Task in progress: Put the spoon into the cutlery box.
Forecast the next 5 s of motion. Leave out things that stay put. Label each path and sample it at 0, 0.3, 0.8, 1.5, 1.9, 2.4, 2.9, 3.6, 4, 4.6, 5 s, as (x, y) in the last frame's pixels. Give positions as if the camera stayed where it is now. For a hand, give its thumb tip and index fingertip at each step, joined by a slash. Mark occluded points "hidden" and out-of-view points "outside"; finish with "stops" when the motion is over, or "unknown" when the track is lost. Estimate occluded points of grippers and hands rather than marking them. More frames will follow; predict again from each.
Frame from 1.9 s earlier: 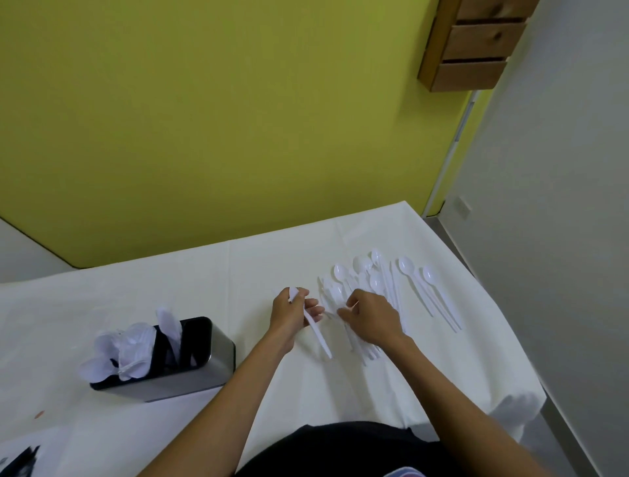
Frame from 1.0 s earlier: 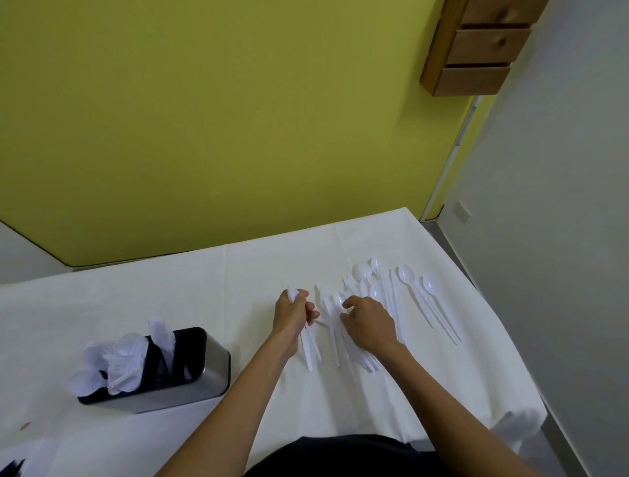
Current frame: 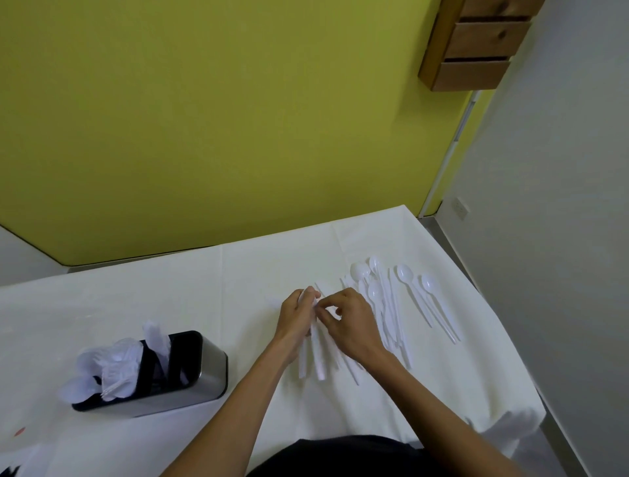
bunch of white plastic spoons: (311, 339) (303, 342) (317, 342) (311, 339) (310, 337) (314, 336) (317, 313) (234, 300) outside (59, 374) (84, 368)
left hand: (310, 289)/(320, 300) (296, 302)/(305, 308) (327, 288)/(328, 307) (318, 295)/(317, 305) (313, 298)/(316, 301) (326, 283)/(320, 298) (302, 276)/(305, 280) (213, 265)/(210, 281) outside (47, 342)/(45, 343) (97, 365)/(76, 337)
right hand: (318, 307)/(314, 305) (376, 312)/(379, 304) (332, 329)/(337, 318) (368, 304)/(369, 310) (361, 308)/(356, 309) (360, 306)/(357, 311) (360, 305)/(356, 312) (259, 309)/(237, 309) (179, 349)/(172, 360) stops

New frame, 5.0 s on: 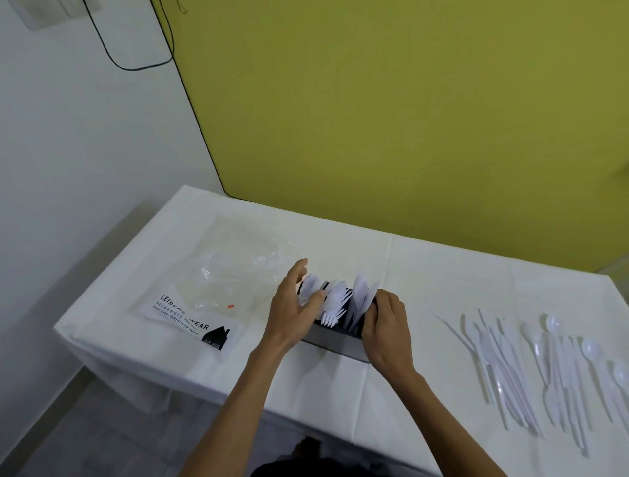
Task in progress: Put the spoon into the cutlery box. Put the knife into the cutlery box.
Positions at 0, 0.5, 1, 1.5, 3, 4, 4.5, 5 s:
left hand: (322, 290)/(309, 262) (328, 262)/(330, 273) (432, 269)/(435, 276) (500, 370)/(508, 355) (502, 340)/(499, 331) (531, 329)/(516, 330) (523, 334)/(524, 329) (520, 323)/(518, 333)
right hand: (375, 307)/(369, 311) (374, 309)/(368, 311) (429, 312)/(413, 307) (492, 395)/(501, 372) (577, 380)/(578, 374) (545, 388)/(539, 396) (606, 401)/(607, 405) outside

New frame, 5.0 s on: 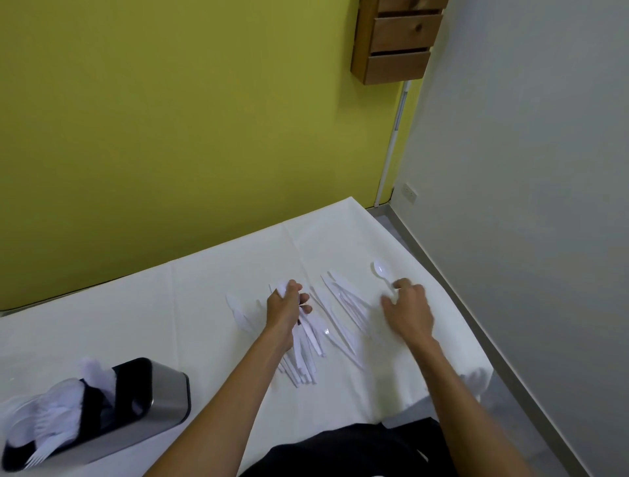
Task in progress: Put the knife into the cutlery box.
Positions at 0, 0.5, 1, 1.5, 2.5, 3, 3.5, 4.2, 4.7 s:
bunch of white plastic spoons: (301, 321) (297, 321) (278, 310) (18, 379) (12, 429) stops
bunch of white plastic knives: hidden hidden hidden hidden hidden hidden (244, 349) (220, 365) (247, 358)
left hand: (293, 283)/(300, 289) (294, 268)/(295, 279) (252, 273)/(264, 268) outside outside (188, 333)/(198, 314) (244, 335)/(246, 352) (221, 315)/(223, 332) (238, 326)/(243, 325)
right hand: (384, 296)/(392, 290) (313, 321)/(319, 319) (309, 299)/(273, 323) (133, 334)/(121, 339) (168, 358)/(167, 338) (261, 358)/(277, 342) (260, 368)/(272, 373) (240, 359)/(249, 366) (291, 345)/(298, 338)

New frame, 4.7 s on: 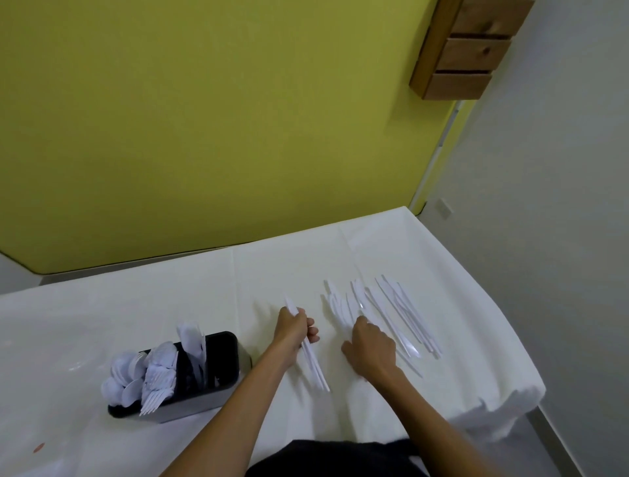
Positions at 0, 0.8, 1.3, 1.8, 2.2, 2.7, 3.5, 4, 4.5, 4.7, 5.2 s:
bunch of white plastic knives: (308, 346) (313, 316) (314, 297) (309, 303) (270, 325) (163, 318) (190, 340) (193, 355) stops
bunch of white plastic knives: hidden hidden hidden hidden hidden hidden hidden hidden hidden (344, 350) (313, 352)
left hand: (300, 315)/(305, 315) (300, 292)/(306, 295) (308, 283)/(311, 284) (309, 288)/(313, 297) (282, 304)/(282, 316) (163, 308)/(170, 314) (176, 333)/(178, 312) (231, 298)/(245, 287) (307, 336)/(322, 339) (333, 333)/(331, 347) (309, 313)/(316, 313)
right hand: (352, 340)/(358, 334) (322, 323)/(329, 333) (350, 303)/(341, 309) (350, 316)/(340, 309) (255, 276)/(256, 283) (235, 280)/(219, 280) (231, 338)/(221, 329) (293, 326)/(295, 317) (347, 361)/(362, 349) (359, 364)/(360, 363) (369, 364)/(372, 363)

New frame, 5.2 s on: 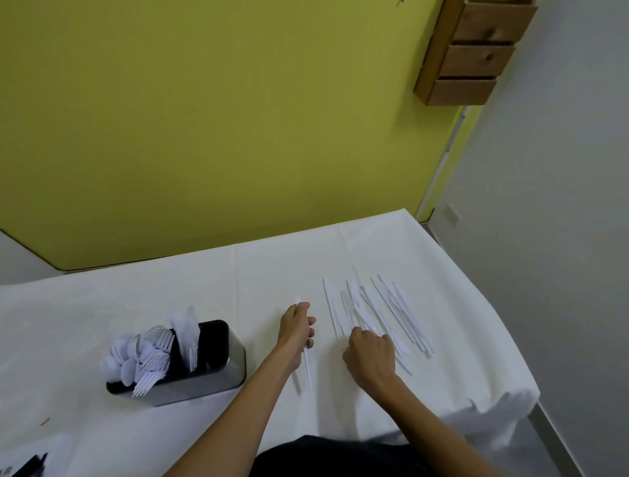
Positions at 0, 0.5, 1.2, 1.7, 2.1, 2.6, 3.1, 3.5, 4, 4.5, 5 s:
bunch of white plastic knives: (305, 346) (311, 333) (304, 336) (326, 336) (333, 328) (334, 332) (333, 333) (333, 333) (334, 333) (322, 334) (315, 319)
left hand: (302, 308)/(310, 309) (309, 303)/(318, 309) (319, 296)/(317, 312) (327, 310)/(329, 310) (341, 296)/(342, 304) (346, 304)/(343, 310) (333, 308)/(336, 311) (339, 308)/(339, 309) (342, 288)/(339, 305) (330, 304)/(329, 311) (324, 285)/(321, 297)
right hand: (358, 359)/(360, 357) (354, 333)/(364, 337) (338, 339)/(351, 340) (380, 341)/(382, 341) (358, 344)/(366, 351) (384, 344)/(393, 349) (387, 337)/(399, 338) (385, 334)/(394, 341) (366, 330)/(371, 339) (377, 322)/(373, 318) (331, 322)/(335, 326)

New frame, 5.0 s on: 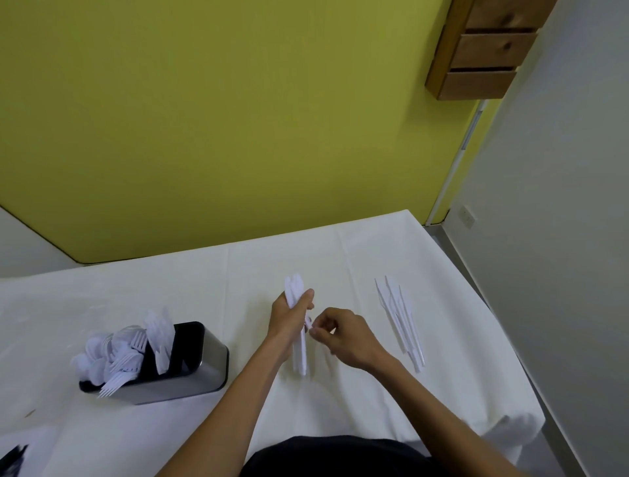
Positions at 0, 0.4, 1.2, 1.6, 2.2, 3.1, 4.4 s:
bunch of white plastic knives: (299, 325) (303, 284) (125, 329) (125, 334) (156, 332) (158, 338) (145, 355)
white plastic knife: hidden hidden hidden hidden hidden (179, 460) (325, 324)
left hand: (310, 290)/(307, 301) (303, 254)/(309, 271) (123, 306)/(122, 325) (110, 313)/(118, 330) (153, 332)/(139, 341) (161, 336)/(135, 330) (321, 326)/(324, 331)
right hand: (313, 329)/(318, 333) (340, 289)/(314, 299) (201, 322)/(189, 334) (190, 327)/(182, 333) (189, 329)/(180, 333) (203, 405)/(230, 389) (394, 332)/(400, 338)

